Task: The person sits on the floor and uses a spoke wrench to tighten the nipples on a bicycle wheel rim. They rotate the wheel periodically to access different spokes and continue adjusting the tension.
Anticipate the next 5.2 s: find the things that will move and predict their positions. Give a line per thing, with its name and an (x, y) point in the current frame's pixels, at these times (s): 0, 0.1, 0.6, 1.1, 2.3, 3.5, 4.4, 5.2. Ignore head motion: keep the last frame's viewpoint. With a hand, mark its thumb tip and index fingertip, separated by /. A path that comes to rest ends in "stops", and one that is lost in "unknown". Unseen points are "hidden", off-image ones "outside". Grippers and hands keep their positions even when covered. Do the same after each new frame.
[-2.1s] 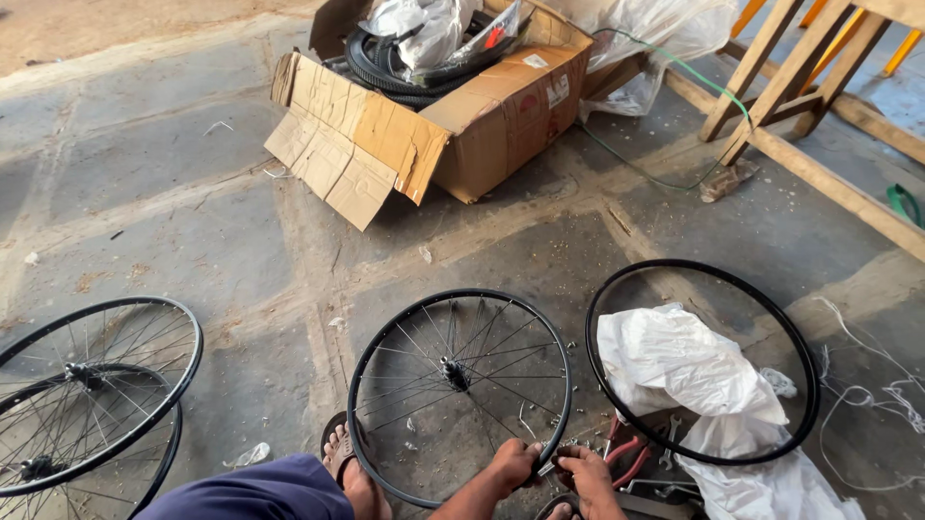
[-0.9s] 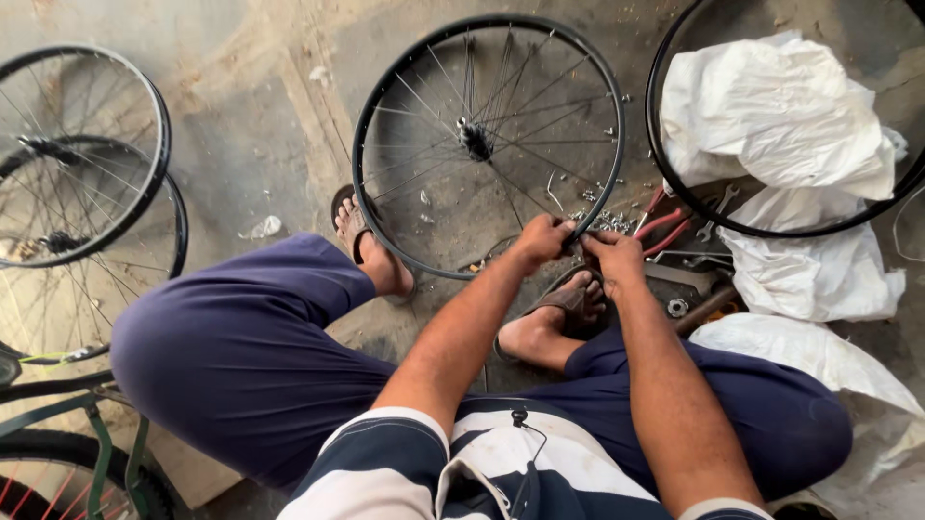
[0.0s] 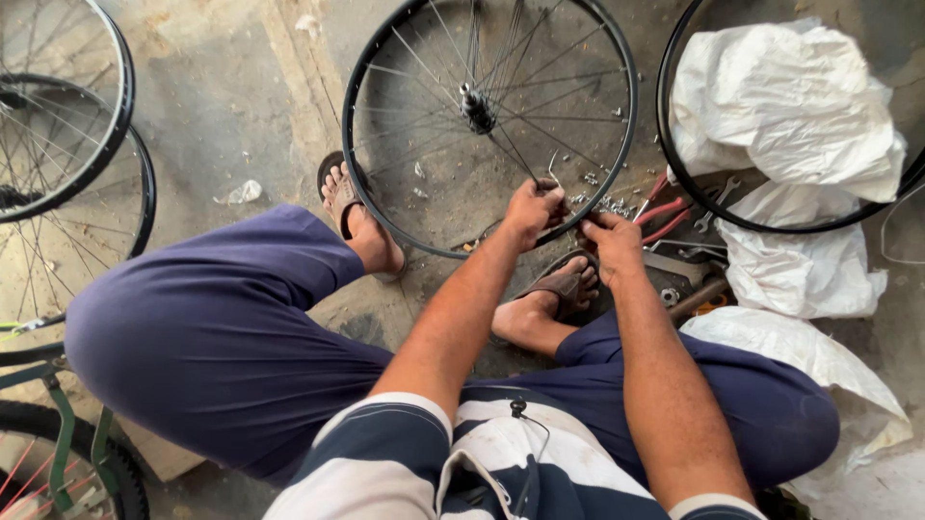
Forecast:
black spoked bicycle wheel: (488, 114) (488, 112) (496, 117) (503, 112) (508, 113) (507, 112) (503, 103) (505, 101)
left hand: (564, 187)/(558, 181) (550, 196)/(546, 198) (566, 220)/(562, 215) (594, 208)/(587, 201) (599, 207)/(594, 200) (605, 211)/(593, 199) (588, 206)/(599, 191) (600, 205)/(601, 191)
right hand: (582, 220)/(579, 212) (584, 218)/(581, 211) (600, 237)/(599, 232) (611, 228)/(613, 219) (616, 228)/(617, 221) (611, 225)/(618, 222) (593, 218)/(599, 208) (592, 222)/(605, 203)

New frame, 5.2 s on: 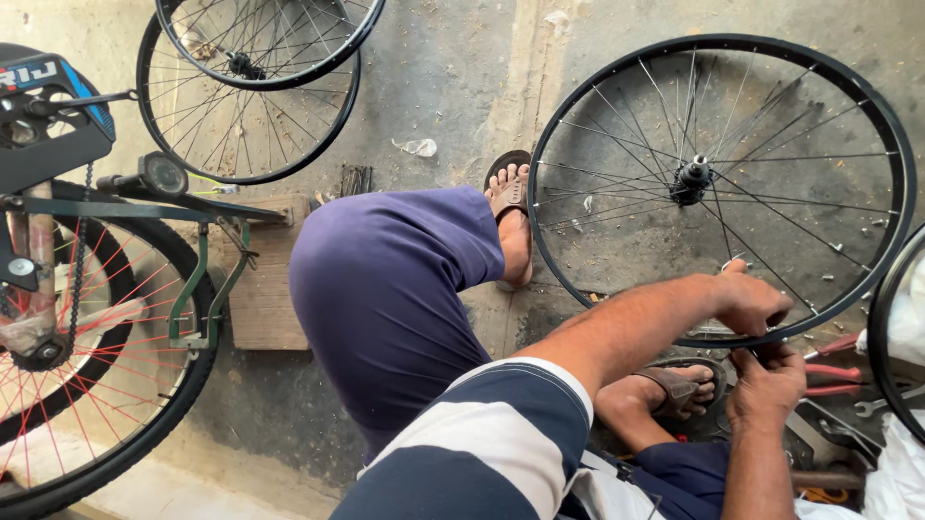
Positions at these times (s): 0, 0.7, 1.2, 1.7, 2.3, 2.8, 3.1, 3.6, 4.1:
black spoked bicycle wheel: (714, 186) (697, 197) (690, 200) (692, 203) (702, 192) stops
left hand: (766, 343)/(774, 328) (742, 339)/(758, 328) (741, 345)/(754, 331) (741, 345)/(754, 332) (741, 300)/(757, 290) (604, 186)/(606, 181) (666, 260)/(646, 249) (676, 158)/(674, 154) (666, 168)/(662, 162)
right hand: (739, 347)/(765, 337) (739, 359)/(753, 347) (740, 362)/(763, 347) (742, 362)/(764, 345) (745, 347)/(729, 341) (730, 325)/(708, 337) (748, 324)/(718, 338) (750, 332)/(726, 343) (761, 336)/(735, 343)

